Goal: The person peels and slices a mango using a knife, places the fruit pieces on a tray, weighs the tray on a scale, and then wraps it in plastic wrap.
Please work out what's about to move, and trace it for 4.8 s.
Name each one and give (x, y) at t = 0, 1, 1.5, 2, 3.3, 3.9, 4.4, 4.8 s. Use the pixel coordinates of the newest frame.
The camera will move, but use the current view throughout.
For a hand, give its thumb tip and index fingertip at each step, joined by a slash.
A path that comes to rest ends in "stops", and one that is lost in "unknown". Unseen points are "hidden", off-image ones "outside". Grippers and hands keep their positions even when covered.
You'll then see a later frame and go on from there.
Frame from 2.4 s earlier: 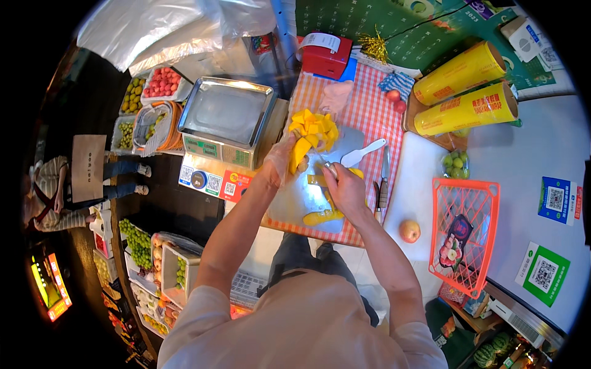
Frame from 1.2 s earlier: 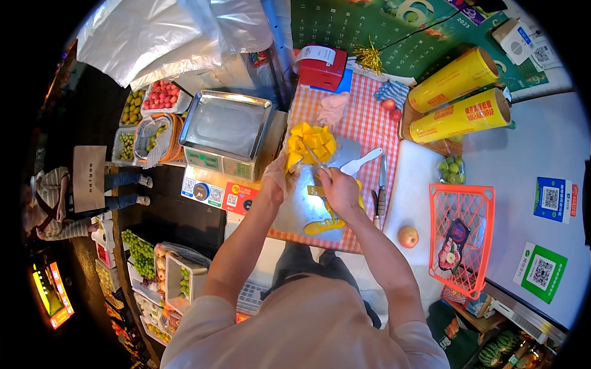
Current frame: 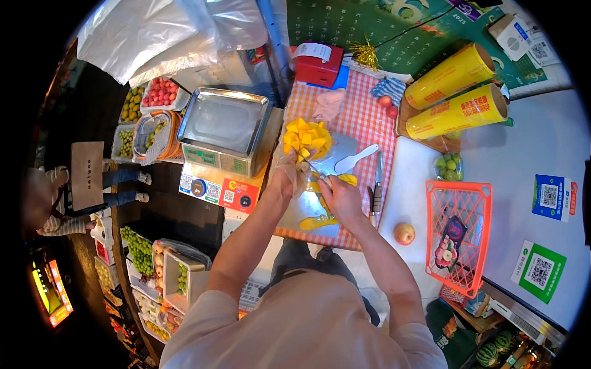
wooden-handled knife: (318, 173) (341, 162) (366, 182) (355, 216) (321, 226) (345, 217) (312, 292) (303, 357)
bunch of mango peels: (323, 208) (323, 208) (323, 208) (339, 203) (313, 200) (336, 175) (282, 231) (277, 318)
left hand: (291, 145)/(303, 144) (305, 165)/(306, 164) (310, 192)/(306, 180) (309, 193)/(308, 177) (324, 202)/(315, 195) (344, 189)/(336, 184) (289, 283)/(279, 286) (285, 358)/(283, 360)
right hand: (321, 182)/(328, 183) (343, 171)/(347, 176) (367, 194)/(369, 195) (353, 219)/(358, 224) (323, 230)/(317, 237) (349, 220)/(341, 227) (316, 295)/(316, 297) (306, 358)/(313, 355)

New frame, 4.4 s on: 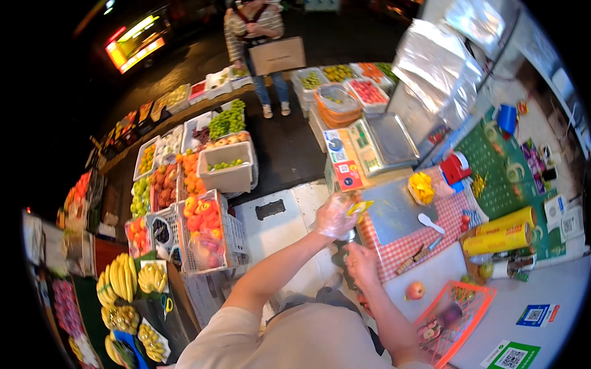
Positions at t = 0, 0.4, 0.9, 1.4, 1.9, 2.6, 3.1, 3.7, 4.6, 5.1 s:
wooden-handled knife: (351, 240) (238, 292) (240, 296) (324, 255) (271, 226) (228, 243) (220, 281) (382, 233) stops
bunch of mango peels: (356, 209) (244, 261) (246, 306) (246, 306) (246, 306) (246, 306) (246, 306) (246, 306) hidden hidden
left hand: (356, 213)/(350, 206) (224, 274)/(218, 274) (211, 295)/(214, 299) (254, 242)/(260, 246) (278, 227)/(282, 224) (235, 269)/(229, 263) (218, 302)/(212, 301) (253, 259)/(252, 259) (405, 166)/(401, 169) (406, 170)/(403, 173)
right hand: (352, 243)/(344, 249) (238, 296)/(242, 303) (241, 297)/(248, 305) (320, 263)/(321, 269) (279, 240)/(286, 237) (238, 252)/(242, 249) (221, 290)/(224, 284) (379, 240)/(384, 239) (447, 206)/(451, 205) (435, 258)/(433, 257)

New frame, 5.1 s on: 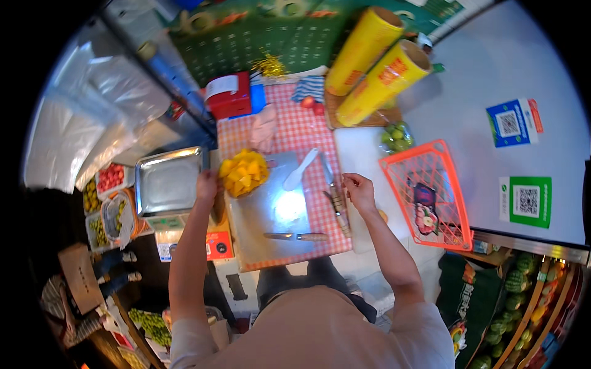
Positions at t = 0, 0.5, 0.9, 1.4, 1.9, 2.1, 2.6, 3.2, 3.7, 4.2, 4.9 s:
small clear plastic bag: hidden (381, 103) (381, 103) (381, 103) (381, 103) (377, 99) (372, 95) (368, 87) (364, 86) (366, 86) (372, 99)
left hand: (214, 169)/(217, 172) (208, 200)/(212, 203) (284, 195)/(285, 194) (355, 151)/(357, 155) (330, 177)/(333, 179) (327, 179)/(331, 180) (324, 183)/(327, 183) (321, 186)/(325, 189) (319, 192)/(322, 194) (323, 188)/(327, 192) (324, 190)/(325, 190)
right hand: (346, 178)/(343, 177) (384, 102)/(383, 105) (399, 104)/(400, 104) (387, 138)/(387, 133) (358, 101)/(359, 102) (355, 100)/(356, 100) (355, 101)/(354, 99) (355, 98)/(352, 99) (351, 97)/(349, 97) (357, 95)/(357, 98) (388, 100)/(388, 100)

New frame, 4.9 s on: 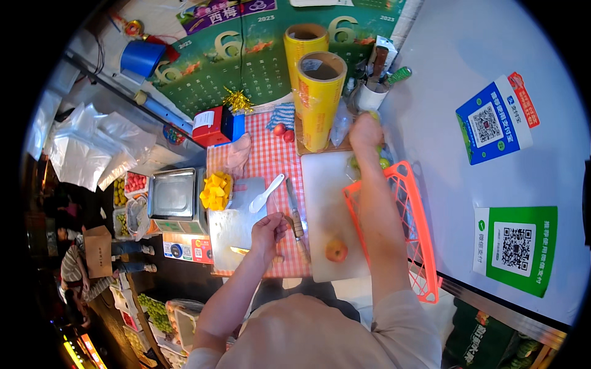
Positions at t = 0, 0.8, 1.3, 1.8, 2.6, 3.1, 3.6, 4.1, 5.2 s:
yellow plastic wrap roll: (319, 101) (319, 101) (319, 101) (319, 101) (321, 141) (259, 200) (210, 228) (243, 239) (245, 233)
left hand: (278, 214)/(282, 214) (209, 164)/(210, 160) (231, 166)/(233, 164) (223, 188)/(224, 181) (231, 238)/(267, 230) (202, 260)/(206, 248) (155, 288)/(157, 279) (171, 244)/(182, 242) (203, 269)/(216, 277)
right hand: (357, 120)/(360, 121) (239, 164)/(241, 162) (234, 168)/(237, 167) (315, 80)/(343, 67) (371, 161)/(332, 121) (271, 247)/(227, 210) (211, 254)/(211, 216) (267, 224)/(218, 228) (244, 212)/(215, 221)

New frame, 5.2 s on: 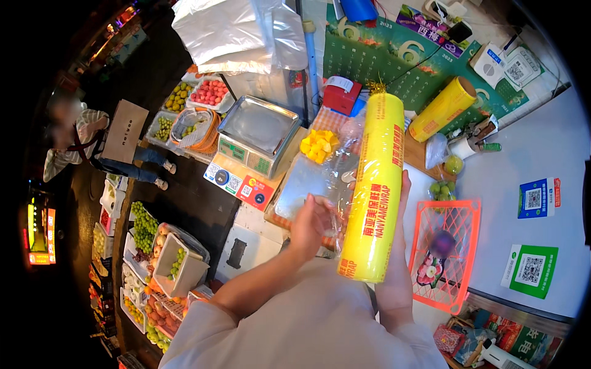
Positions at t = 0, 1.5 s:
yellow plastic wrap roll: (374, 187) (352, 186)
left hand: (318, 196)/(329, 210) (252, 138)/(260, 149)
right hand: (405, 170)/(366, 163) (375, 172)/(342, 165)

